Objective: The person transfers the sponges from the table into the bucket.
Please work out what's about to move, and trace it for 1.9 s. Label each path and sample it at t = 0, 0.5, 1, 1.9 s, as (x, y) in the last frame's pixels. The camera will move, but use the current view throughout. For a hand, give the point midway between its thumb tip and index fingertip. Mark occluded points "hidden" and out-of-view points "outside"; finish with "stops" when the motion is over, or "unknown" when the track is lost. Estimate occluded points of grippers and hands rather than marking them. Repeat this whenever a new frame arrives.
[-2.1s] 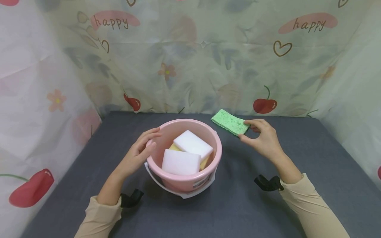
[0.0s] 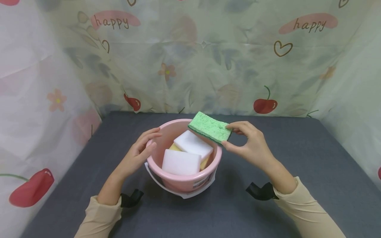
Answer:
green sponge: (210, 128) (202, 132) (196, 134) hidden
right hand: (224, 136) (217, 139) (211, 142) unknown

